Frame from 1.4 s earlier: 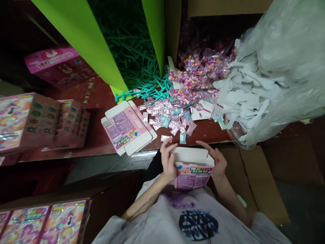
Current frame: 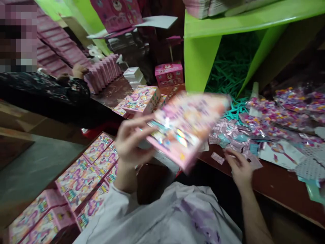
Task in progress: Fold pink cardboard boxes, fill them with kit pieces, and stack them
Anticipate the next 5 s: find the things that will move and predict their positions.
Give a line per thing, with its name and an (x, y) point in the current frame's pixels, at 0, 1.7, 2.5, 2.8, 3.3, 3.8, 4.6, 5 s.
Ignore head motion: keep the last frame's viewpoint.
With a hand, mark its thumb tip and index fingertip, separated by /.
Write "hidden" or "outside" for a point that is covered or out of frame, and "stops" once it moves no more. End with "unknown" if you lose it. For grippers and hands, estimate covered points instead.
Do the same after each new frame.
pink cardboard kit box: hidden hidden (203, 185) (208, 185) (220, 179) (230, 190) (228, 187) (228, 193)
white card with pink print: (280, 155) (280, 155) (280, 155) (280, 155) (280, 152) (279, 152) (257, 160) (246, 163)

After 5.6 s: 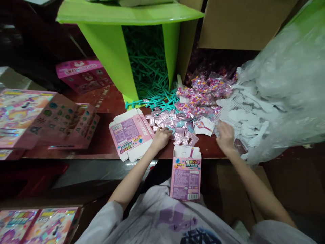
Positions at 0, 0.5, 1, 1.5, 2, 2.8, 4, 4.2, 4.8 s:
pink cardboard kit box: (186, 176) (186, 176) (186, 176) (186, 176) (187, 175) (187, 175) (185, 177) (185, 177) (181, 190)
white plastic mesh piece: hidden (225, 106) (217, 94) (236, 87) (262, 94) (205, 140) hidden hidden hidden
left hand: (171, 137)/(172, 138) (171, 137)/(173, 137) (156, 107)/(159, 107) (155, 110)/(153, 108) (184, 148)/(186, 145) (177, 152)/(181, 153) (183, 162)/(182, 159) (176, 162)/(176, 157) (172, 168)/(174, 166)
right hand: (219, 133)/(214, 128) (225, 114)/(228, 111) (215, 100)/(223, 93) (234, 91)/(240, 90) (239, 101)/(249, 99) (207, 141)/(211, 137) (193, 155)/(195, 156) (198, 156)/(198, 151) (194, 169)/(192, 166)

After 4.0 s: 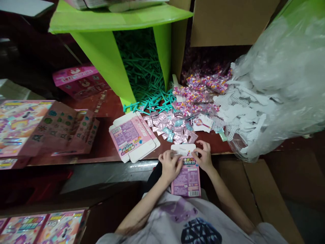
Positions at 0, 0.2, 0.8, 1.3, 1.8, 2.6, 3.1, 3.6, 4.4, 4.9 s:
pink cardboard kit box: (186, 174) (186, 174) (182, 187) (184, 189) (183, 191) (178, 188) (178, 187) outside outside outside
pink cardboard kit box: (133, 136) (133, 136) (133, 136) (133, 136) (133, 136) (133, 136) (133, 136) (133, 136) (131, 138) (148, 154)
left hand: (182, 160)/(182, 157) (176, 160)/(176, 156) (172, 166)/(174, 164) (178, 168)/(176, 168) (176, 168)/(176, 168) (173, 174)/(174, 168) (172, 172)/(173, 168) outside (124, 147)/(114, 146) (134, 152)/(137, 151)
right hand: (193, 152)/(195, 153) (197, 152)/(197, 148) (193, 165)/(191, 163) (193, 169)/(193, 170) (192, 173)/(192, 173) (188, 174)/(186, 166) (185, 171)/(184, 168) (153, 138)/(155, 132) (143, 144)/(145, 136) (156, 156)/(156, 152)

